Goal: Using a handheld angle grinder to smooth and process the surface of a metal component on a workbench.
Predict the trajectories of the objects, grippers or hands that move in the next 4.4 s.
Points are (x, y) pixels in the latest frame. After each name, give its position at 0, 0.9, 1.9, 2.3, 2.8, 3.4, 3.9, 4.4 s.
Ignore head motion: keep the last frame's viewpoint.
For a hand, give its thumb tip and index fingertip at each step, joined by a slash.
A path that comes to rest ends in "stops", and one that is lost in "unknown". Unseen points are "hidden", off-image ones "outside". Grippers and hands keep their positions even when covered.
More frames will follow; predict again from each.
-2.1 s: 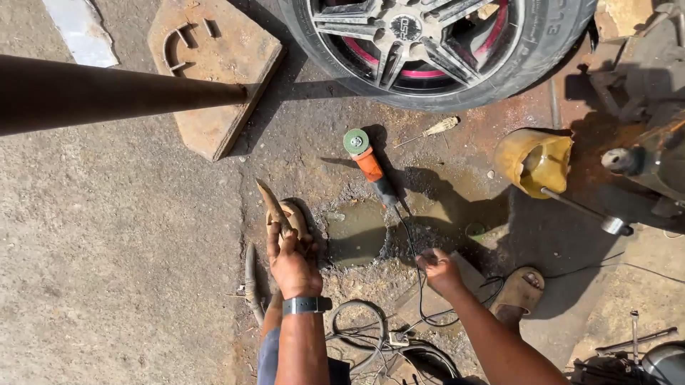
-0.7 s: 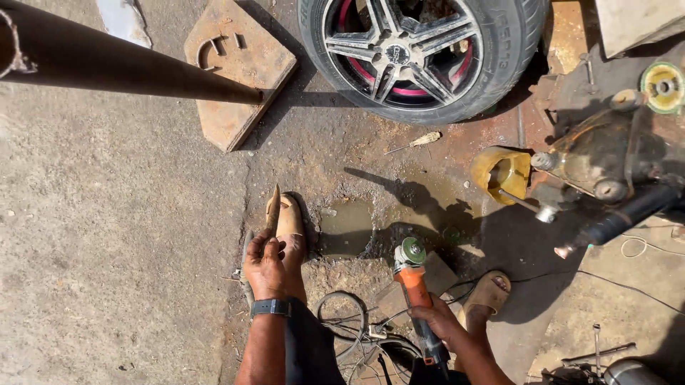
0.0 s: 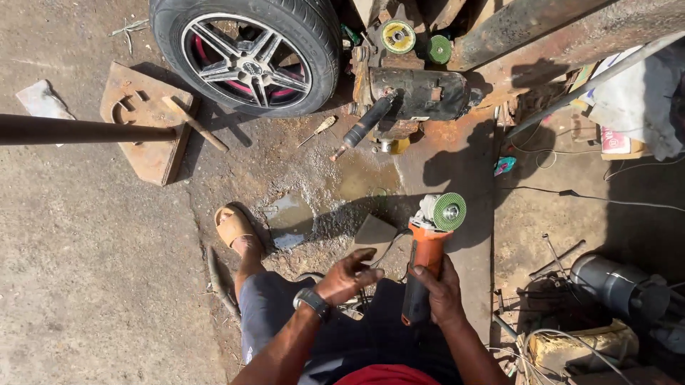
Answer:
orange and black angle grinder: (427, 255) (524, 258) (513, 243) (507, 222) (439, 210) (451, 207) (410, 263) (383, 261)
left hand: (376, 280)/(377, 252) (421, 192)/(406, 153) (413, 165)/(404, 132) (441, 285)/(427, 262) (404, 287)/(408, 285) (227, 235)/(228, 229) (48, 312)/(59, 307) (23, 287)/(33, 281)
right hand: (418, 268)/(424, 247) (481, 291)/(468, 277) (469, 290)/(456, 278) (456, 264)/(450, 250) (410, 220)/(416, 218) (425, 206)/(444, 200) (436, 243)/(473, 234) (416, 246)/(458, 227)

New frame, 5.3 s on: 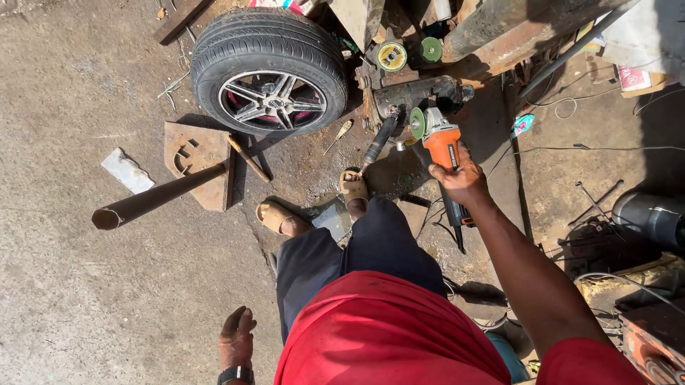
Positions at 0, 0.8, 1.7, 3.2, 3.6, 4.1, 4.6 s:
orange and black angle grinder: (446, 160) (444, 154) (443, 148) (452, 139) (447, 135) (446, 133) (449, 143)
left hand: (248, 311)/(247, 307) (241, 310)/(240, 305) (245, 309)/(244, 304) (248, 301)/(248, 296) (250, 301)/(250, 297) stops
right hand: (432, 168)/(459, 144) (430, 160)/(457, 134) (428, 156)/(456, 130) (436, 148)/(468, 117) (432, 144)/(460, 110) (431, 143)/(461, 108) (432, 153)/(465, 122)

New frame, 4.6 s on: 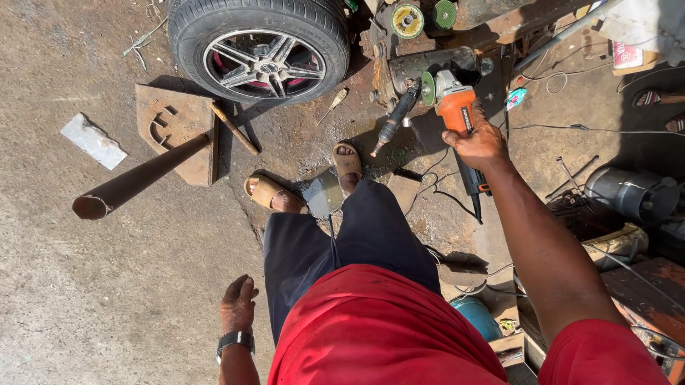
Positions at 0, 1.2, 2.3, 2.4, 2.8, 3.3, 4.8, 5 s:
orange and black angle grinder: (461, 123) (455, 130) (446, 151) (443, 153) (443, 145) (511, 112) (451, 137) (454, 136)
left hand: (250, 280)/(248, 276) (239, 272)/(239, 266) (250, 269)/(249, 265) (253, 267)/(251, 262) (269, 267)/(268, 263) (280, 269)/(279, 265) (278, 275)/(277, 272) (276, 274)/(275, 270)
right hand: (444, 133)/(478, 100) (440, 137)/(473, 107) (433, 159)/(445, 147) (429, 163)/(442, 148) (437, 161)/(442, 142) (499, 144)/(498, 99) (441, 160)/(451, 150) (442, 160)/(451, 151)

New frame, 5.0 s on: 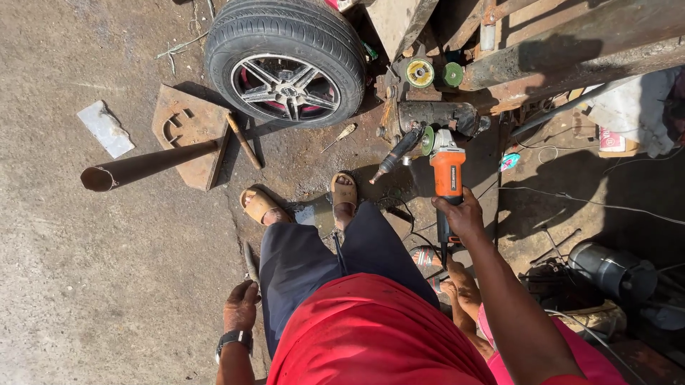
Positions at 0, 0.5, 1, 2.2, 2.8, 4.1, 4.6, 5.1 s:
orange and black angle grinder: (448, 180) (447, 179) (448, 176) (444, 182) (444, 182) (447, 191) (441, 195) (444, 189)
left hand: (256, 286)/(255, 282) (254, 279)/(253, 275) (255, 278)/(253, 275) (251, 278)/(250, 275) (250, 279)/(248, 276) (382, 182)/(370, 174) (379, 174)/(374, 173) (379, 175)/(373, 177)
right hand: (435, 199)/(444, 194) (434, 199)/(442, 189) (434, 196)/(443, 187) (431, 201)/(442, 191) (430, 201)/(442, 189) (432, 210)/(450, 200) (425, 215)/(442, 204) (431, 207)/(447, 196)

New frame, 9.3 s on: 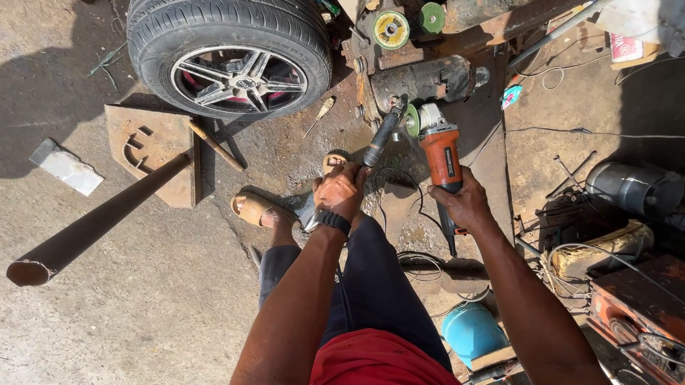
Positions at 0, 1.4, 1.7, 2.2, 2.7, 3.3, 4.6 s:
orange and black angle grinder: (442, 164) (440, 160) (440, 161) (438, 177) (436, 169) (440, 162) (439, 164)
right hand: (428, 190)/(444, 174) (426, 186)/(444, 172) (425, 187)/(443, 173) (422, 201)/(440, 187) (423, 194)/(439, 179) stops

